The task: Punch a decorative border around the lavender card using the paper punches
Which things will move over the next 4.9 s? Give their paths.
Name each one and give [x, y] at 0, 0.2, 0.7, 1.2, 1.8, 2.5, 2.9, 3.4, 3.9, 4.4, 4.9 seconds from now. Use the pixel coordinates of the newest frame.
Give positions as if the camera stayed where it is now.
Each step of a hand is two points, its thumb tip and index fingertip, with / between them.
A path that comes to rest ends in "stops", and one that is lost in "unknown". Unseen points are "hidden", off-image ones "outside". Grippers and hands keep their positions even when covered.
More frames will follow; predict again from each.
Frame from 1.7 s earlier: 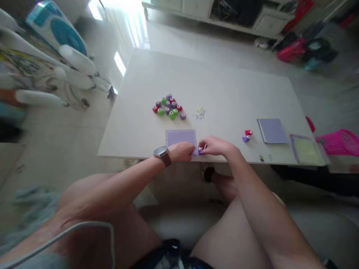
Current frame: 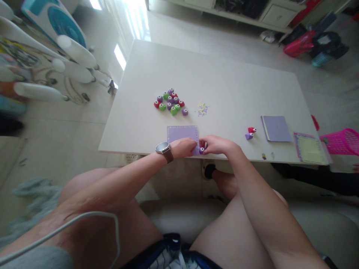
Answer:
purple paper punch: [201, 150] [201, 150] [200, 150] [199, 149] [199, 148] [199, 148] [205, 147] [206, 146] [209, 146] stops
left hand: [191, 152]/[192, 153] [191, 152]/[192, 153] [192, 152]/[192, 153] [192, 151]/[192, 153] [204, 149]/[193, 151] [201, 149]/[196, 151] [195, 147]/[193, 150] [194, 148]/[193, 150] stops
right hand: [205, 154]/[202, 150] [205, 154]/[203, 151] [204, 153]/[199, 150] [200, 151]/[202, 148] [202, 151]/[201, 145] [201, 150]/[199, 144] [205, 149]/[208, 141] [209, 148]/[204, 146] [209, 148]/[208, 141] [212, 125]/[212, 126] [215, 150]/[209, 146]

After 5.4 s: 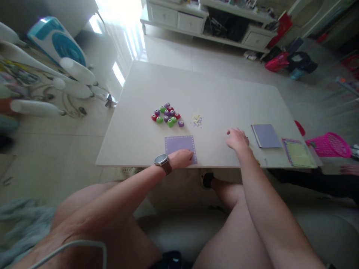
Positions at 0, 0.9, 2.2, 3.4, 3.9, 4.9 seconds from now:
purple paper punch: [218, 150] [235, 140] stops
purple paper punch: [181, 123] [180, 123] [196, 138] [201, 150] [199, 151] [199, 153]
left hand: [190, 159]/[189, 161] [181, 137]/[185, 124] [193, 142]/[200, 136] [183, 156]/[186, 158] [184, 156]/[186, 158] [186, 159]/[187, 157]
right hand: [231, 139]/[227, 135] [199, 144]/[199, 142] [196, 142]/[195, 138] [202, 153]/[201, 153] [201, 154]/[199, 155] [201, 156]/[199, 154]

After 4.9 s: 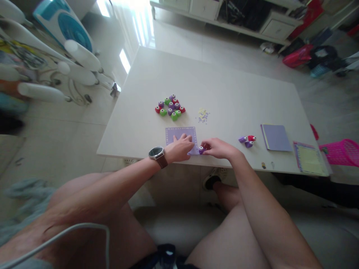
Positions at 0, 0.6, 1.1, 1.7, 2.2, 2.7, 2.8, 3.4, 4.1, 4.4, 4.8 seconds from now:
left hand: [188, 155]/[189, 154] [188, 154]/[189, 153] [188, 154]/[189, 153] [188, 154]/[190, 154] [189, 154]/[190, 153] [189, 154]/[190, 153] [189, 154]/[190, 153] [188, 155]/[191, 152] [195, 154]/[191, 152] [201, 152]/[193, 150] [200, 153]/[193, 149]

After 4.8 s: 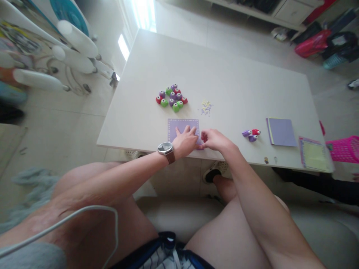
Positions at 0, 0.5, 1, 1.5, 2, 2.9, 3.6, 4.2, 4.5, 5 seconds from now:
purple paper punch: [200, 146] [203, 146] [207, 144] [214, 145] [213, 144] [215, 143] hidden hidden hidden hidden
left hand: [202, 146]/[195, 142] [200, 146]/[195, 142] [189, 143]/[195, 142] [188, 143]/[194, 142] [188, 143]/[194, 142] [188, 143]/[194, 142] [188, 144]/[195, 141] [188, 143]/[195, 139] [186, 132]/[189, 127] [173, 113]/[181, 110]
right hand: [201, 148]/[202, 142] [203, 147]/[206, 142] [208, 147]/[205, 144] [216, 147]/[212, 144] [215, 146]/[207, 147] [217, 145]/[213, 142] [223, 136]/[223, 131] [229, 133]/[235, 133] [219, 131]/[222, 130] [216, 132]/[218, 129]

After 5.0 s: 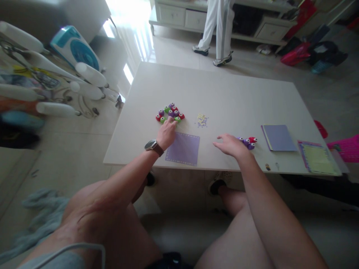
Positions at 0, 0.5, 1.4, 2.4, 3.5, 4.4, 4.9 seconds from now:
lavender card with punched border: [183, 149] [183, 149] [181, 154] [179, 159] [182, 160] stops
green paper punch: [174, 124] [185, 129] [204, 141] [201, 147] stops
left hand: [172, 128]/[179, 124] [185, 131]/[186, 130] [188, 150]/[191, 144] [187, 147]/[188, 147] stops
right hand: [214, 142]/[216, 139] [208, 139]/[208, 138] [200, 146]/[200, 141] [201, 149]/[198, 147] stops

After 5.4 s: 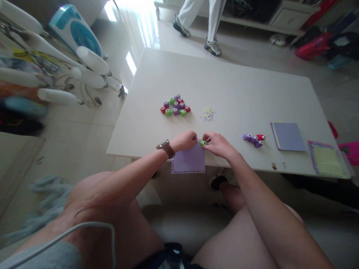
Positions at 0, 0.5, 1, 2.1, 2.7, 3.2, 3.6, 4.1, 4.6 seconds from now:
green paper punch: [203, 143] [202, 143] [201, 143] [201, 142] [202, 143] [202, 143] [206, 144] [210, 140] [216, 141]
left hand: [195, 141]/[196, 144] [194, 142]/[195, 145] [195, 142]/[196, 143] [195, 142]/[195, 144] [206, 142]/[195, 144] [203, 143]/[195, 145] [194, 144]/[195, 142] [195, 142]/[199, 137] [201, 162]/[203, 157]
right hand: [204, 146]/[203, 144] [204, 145]/[202, 144] [201, 143]/[205, 141] [200, 144]/[205, 142] [203, 145]/[205, 141] [199, 145]/[205, 141] [204, 145]/[208, 143] [213, 142]/[211, 141] [220, 142]/[217, 137]

